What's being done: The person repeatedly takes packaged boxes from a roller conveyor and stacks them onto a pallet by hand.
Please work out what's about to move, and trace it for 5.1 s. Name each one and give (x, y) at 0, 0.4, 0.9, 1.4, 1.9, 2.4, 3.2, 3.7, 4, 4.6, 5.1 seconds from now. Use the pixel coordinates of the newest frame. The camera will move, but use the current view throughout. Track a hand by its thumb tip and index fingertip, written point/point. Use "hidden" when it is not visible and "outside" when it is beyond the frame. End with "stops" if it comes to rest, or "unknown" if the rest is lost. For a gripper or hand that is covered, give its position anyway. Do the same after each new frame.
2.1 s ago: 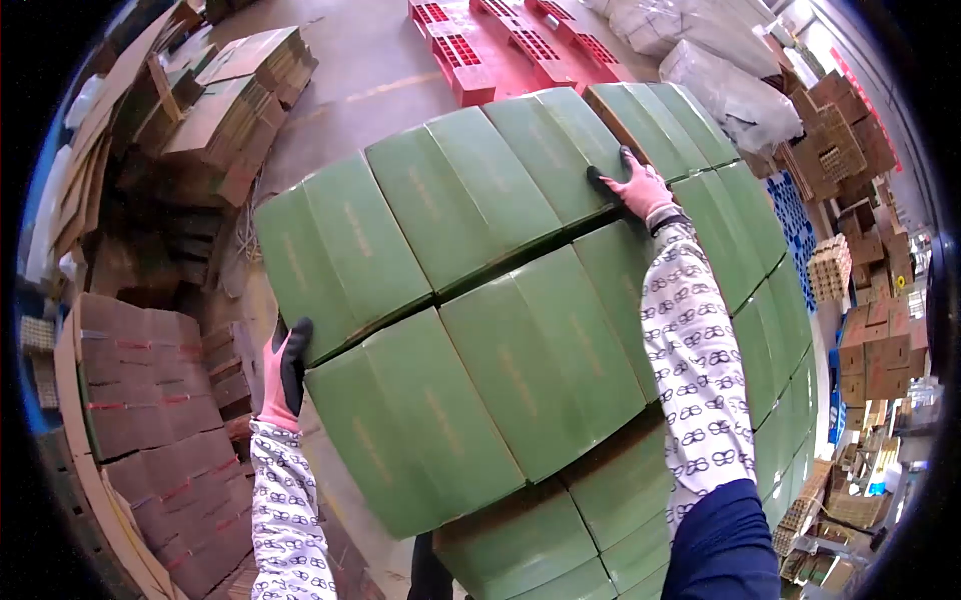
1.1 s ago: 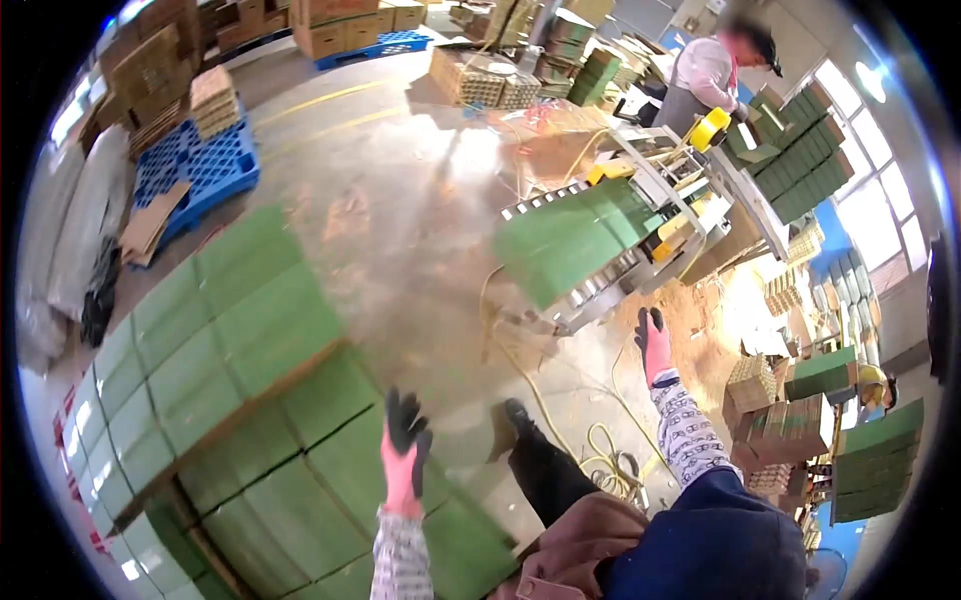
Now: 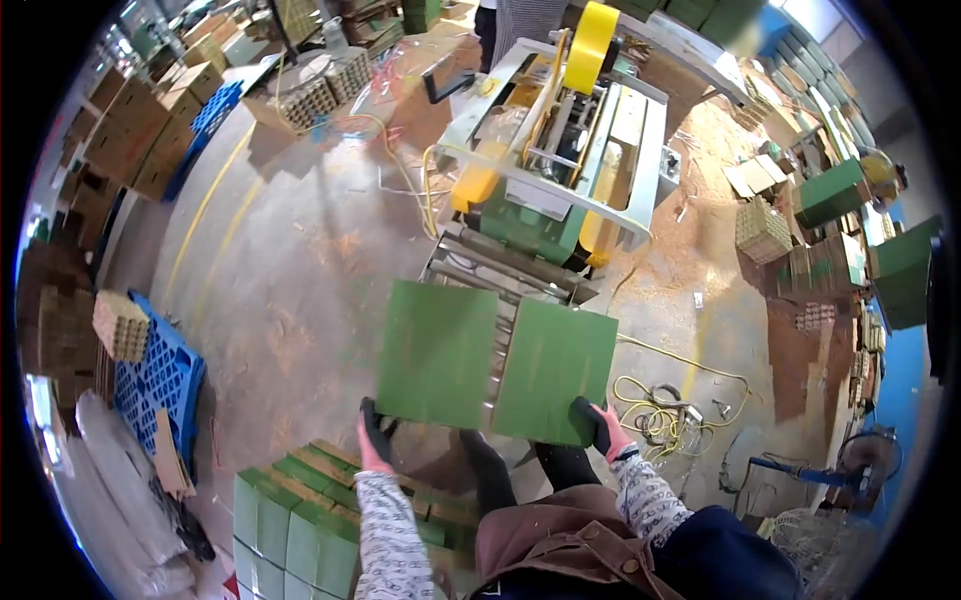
green cardboard box: (438, 354) (408, 390) (403, 300) (391, 490) outside outside outside stops
green cardboard box: (533, 228) (533, 228) (522, 289) (464, 472) outside outside outside stops
green cardboard box: (556, 372) (581, 406) (607, 350) (594, 366) outside outside outside stops
green cardboard box: hidden hidden hidden hidden hidden hidden (449, 397) (464, 451) (386, 395) (408, 362) (409, 280)
green cardboard box: hidden hidden hidden hidden hidden hidden (482, 337) (496, 252) (532, 334) (577, 371) (611, 328)
left hand: (364, 402)/(370, 392) (361, 403)/(354, 378) (359, 310)/(361, 295) (372, 531)/(372, 516) outside outside outside (442, 479)/(418, 458) (360, 422)/(355, 408) (358, 366)/(359, 354) (367, 282)/(375, 273)
right hand: (582, 405)/(580, 388) (611, 436)/(606, 428) (636, 376)/(631, 368) (638, 379)/(632, 372) outside outside (438, 436)/(426, 381) (497, 328)/(501, 287) (550, 375)/(559, 334) (617, 399)/(619, 380) (644, 364)/(639, 358)

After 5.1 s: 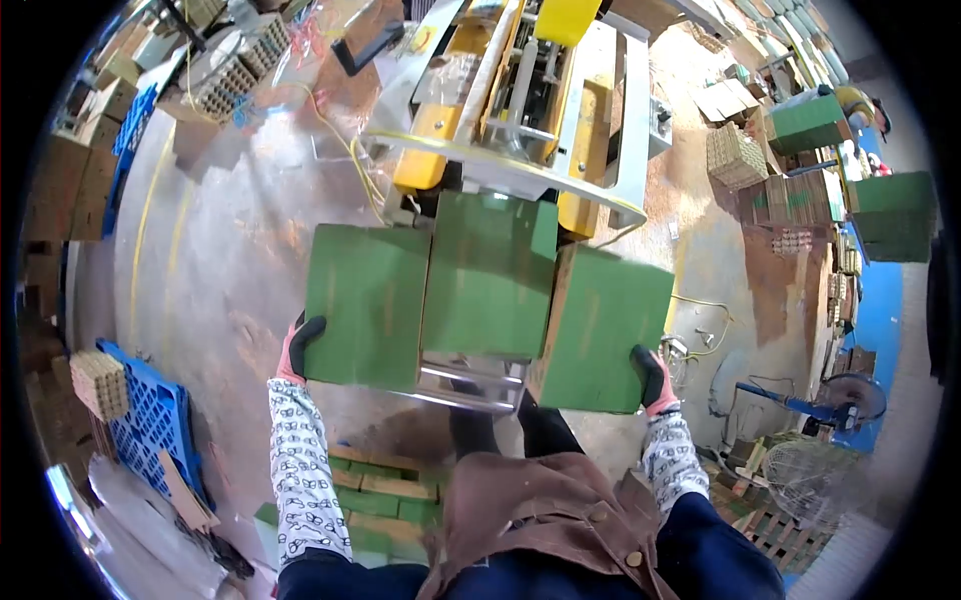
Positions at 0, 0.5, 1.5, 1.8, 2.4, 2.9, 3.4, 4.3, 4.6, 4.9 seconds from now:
green cardboard box: (365, 306) (389, 420) outside outside hidden hidden hidden hidden hidden hidden
green cardboard box: (490, 276) (507, 384) outside outside hidden hidden hidden hidden hidden hidden
green cardboard box: (605, 330) (614, 345) outside outside hidden hidden hidden hidden hidden hidden
green cardboard box: hidden hidden hidden hidden (469, 521) (410, 499) (415, 438) (358, 322) (362, 351) (423, 591)
green cardboard box: hidden hidden hidden hidden hidden hidden hidden (482, 300) (481, 339) (501, 493)
green cardboard box: hidden hidden hidden hidden (492, 265) (495, 308) (529, 398) (609, 345) (606, 323) (599, 325)
left hand: (318, 325)/(325, 305) (341, 453)/(342, 433) (572, 598)/(563, 595) outside/(561, 596) (428, 536)/(414, 519) (396, 526)/(387, 502) (385, 464)/(381, 443) (309, 345)/(313, 327) (323, 381)/(326, 365) (421, 554)/(408, 533)
right hand: (639, 354)/(633, 346) (643, 354)/(633, 351) outside outside (505, 448)/(484, 405) (503, 366)/(493, 316) (573, 405)/(566, 377) (640, 370)/(633, 359) (637, 353)/(628, 346) (641, 326)/(629, 323)

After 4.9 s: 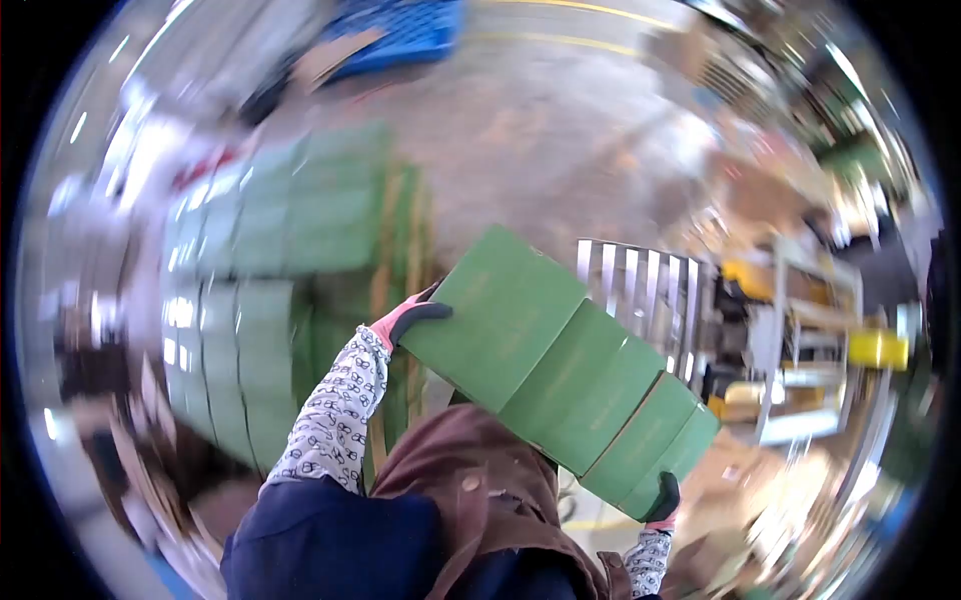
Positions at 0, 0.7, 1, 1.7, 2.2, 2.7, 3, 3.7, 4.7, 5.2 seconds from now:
green cardboard box: (493, 315) (338, 485) (335, 473) (341, 471) (344, 469) (348, 475) (341, 471) (331, 465) stops
green cardboard box: (583, 387) (302, 439) (302, 426) (323, 407) stops
green cardboard box: (653, 447) (330, 342) (332, 338) (327, 328) stops
green cardboard box: hidden hidden hidden hidden hidden (684, 344) (684, 344) (684, 344) (684, 344) (607, 326)
left hand: (449, 310)/(459, 295) (363, 516)/(363, 508) (347, 497)/(351, 489) (349, 501)/(354, 491) (345, 499)/(352, 487) (343, 500)/(353, 488) (339, 495)/(350, 484) (472, 449)/(477, 440) (525, 409)/(524, 391) (556, 332)/(545, 310)
right hand: (665, 480)/(662, 471) (332, 316)/(331, 303) (338, 310)/(331, 284) (396, 398)/(378, 401) (397, 331)/(392, 329) (408, 383)/(387, 383) (400, 433)/(391, 440) (680, 436)/(661, 437) (645, 448)/(634, 439) (704, 376)/(686, 368)

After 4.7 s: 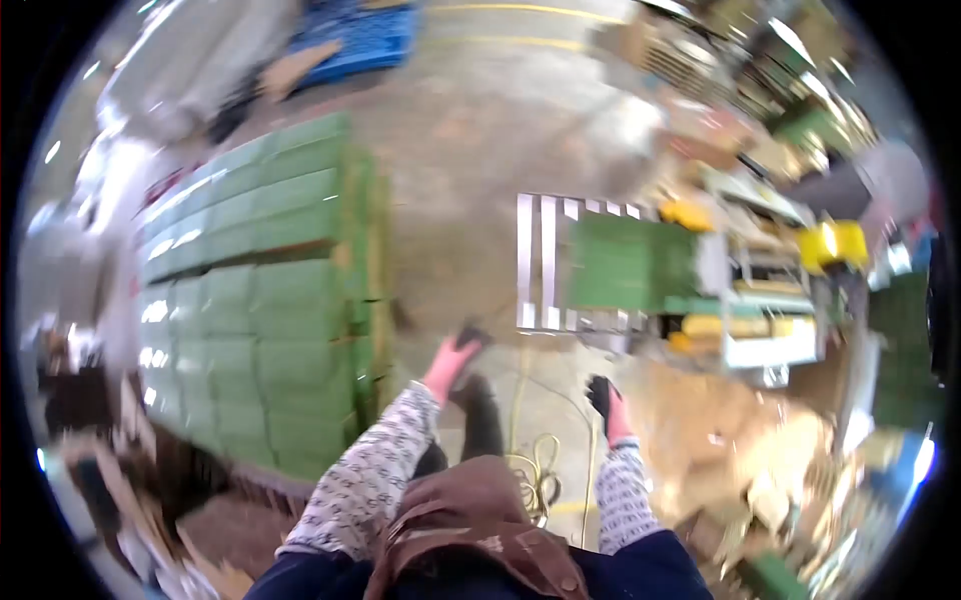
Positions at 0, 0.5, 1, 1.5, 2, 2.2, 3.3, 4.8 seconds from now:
green cardboard box: (623, 264) (549, 260) (335, 337) (142, 412) (138, 401) (137, 402) hidden (140, 394)
green cardboard box: hidden (658, 266) (463, 258) (153, 317) (139, 316) (137, 321) hidden (134, 327)
green cardboard box: hidden hidden hidden hidden hidden hidden (611, 267) (153, 411)
left hand: (478, 342)/(477, 330) (500, 267)/(491, 254) (292, 378)/(291, 359) (152, 440)/(152, 435) (140, 426)/(143, 420) (139, 423)/(144, 418) (310, 337)/(320, 325) (163, 439)/(164, 433)
right hand: (610, 383)/(597, 378) (656, 302)/(638, 300) (441, 314)/(435, 304) (141, 360)/(146, 361) (133, 355)/(142, 356) (128, 359)/(140, 361) (527, 341)/(513, 339) (167, 357)/(172, 356)

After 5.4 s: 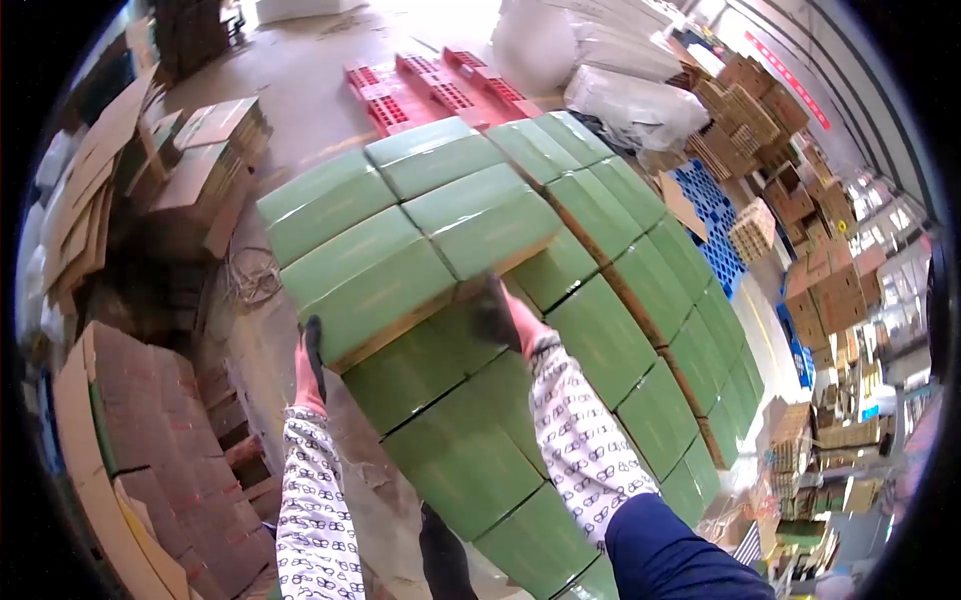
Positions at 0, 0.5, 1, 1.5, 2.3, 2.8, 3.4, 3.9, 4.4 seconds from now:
green cardboard box: hidden (750, 578) (750, 578) (744, 562) (619, 487) (439, 386) stops
green cardboard box: hidden hidden outside (768, 584) (720, 430) (552, 300) stops
green cardboard box: hidden hidden hidden hidden hidden hidden hidden outside (773, 583)
left hand: (306, 331)/(312, 320) (593, 521)/(586, 507) (757, 569)/(755, 565) (749, 562)/(746, 548) (581, 549)/(566, 529) (387, 441)/(377, 421) (423, 505)/(426, 482) (732, 566)/(730, 559) (751, 561)/(746, 548)
right hand: (495, 283)/(477, 305) (716, 561)/(698, 562) outside (744, 599)/(742, 591) (694, 481)/(686, 473) (544, 353)/(541, 368) (651, 536)/(637, 525) outside (746, 597)/(737, 594)

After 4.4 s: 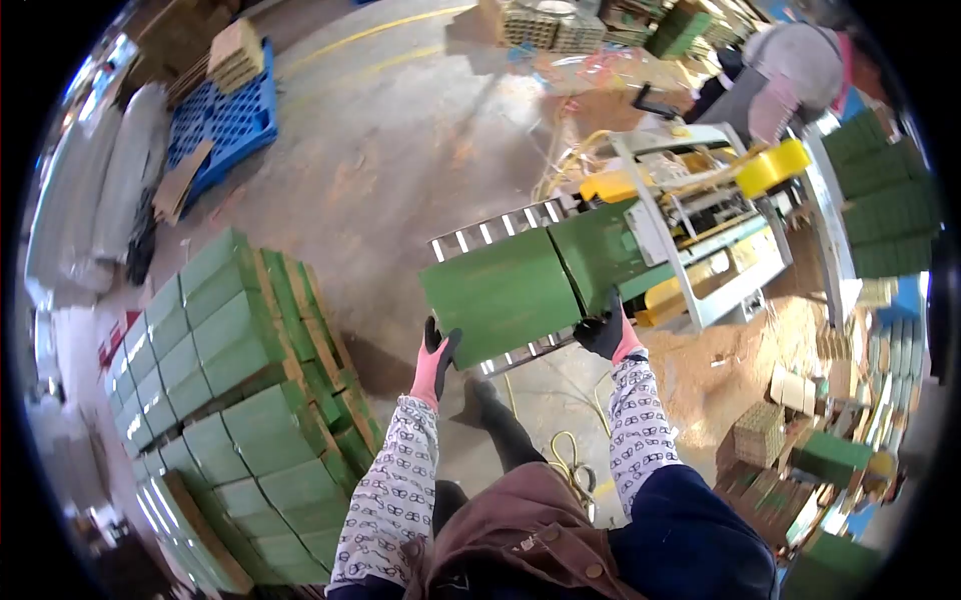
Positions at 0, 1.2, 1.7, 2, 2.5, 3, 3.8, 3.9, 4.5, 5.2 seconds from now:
green cardboard box: (500, 297) (254, 570) stops
green cardboard box: (605, 252) (201, 511) (206, 501) stops
green cardboard box: hidden hidden (546, 300) (546, 300) (546, 300) (467, 305) (293, 575) (292, 571) (295, 565) (297, 565)
green cardboard box: hidden hidden hidden hidden (639, 255) (587, 263) (232, 504) (234, 500) (237, 492) (237, 492)
left hand: (453, 335)/(437, 318) outside/(272, 596) (283, 594)/(284, 583) (306, 597)/(304, 589) (390, 406)/(390, 389) (429, 335)/(410, 326) outside/(321, 592) outside/(316, 592) (317, 588)/(320, 577) (381, 552)/(365, 547)
right hand: (612, 292)/(591, 304) (232, 518)/(224, 504) (233, 535)/(241, 531) (353, 484)/(354, 477) (620, 335)/(601, 340) (580, 290)/(562, 288) (261, 512)/(257, 504) (260, 508)/(257, 497) (379, 522)/(387, 502) (567, 398)/(573, 404)

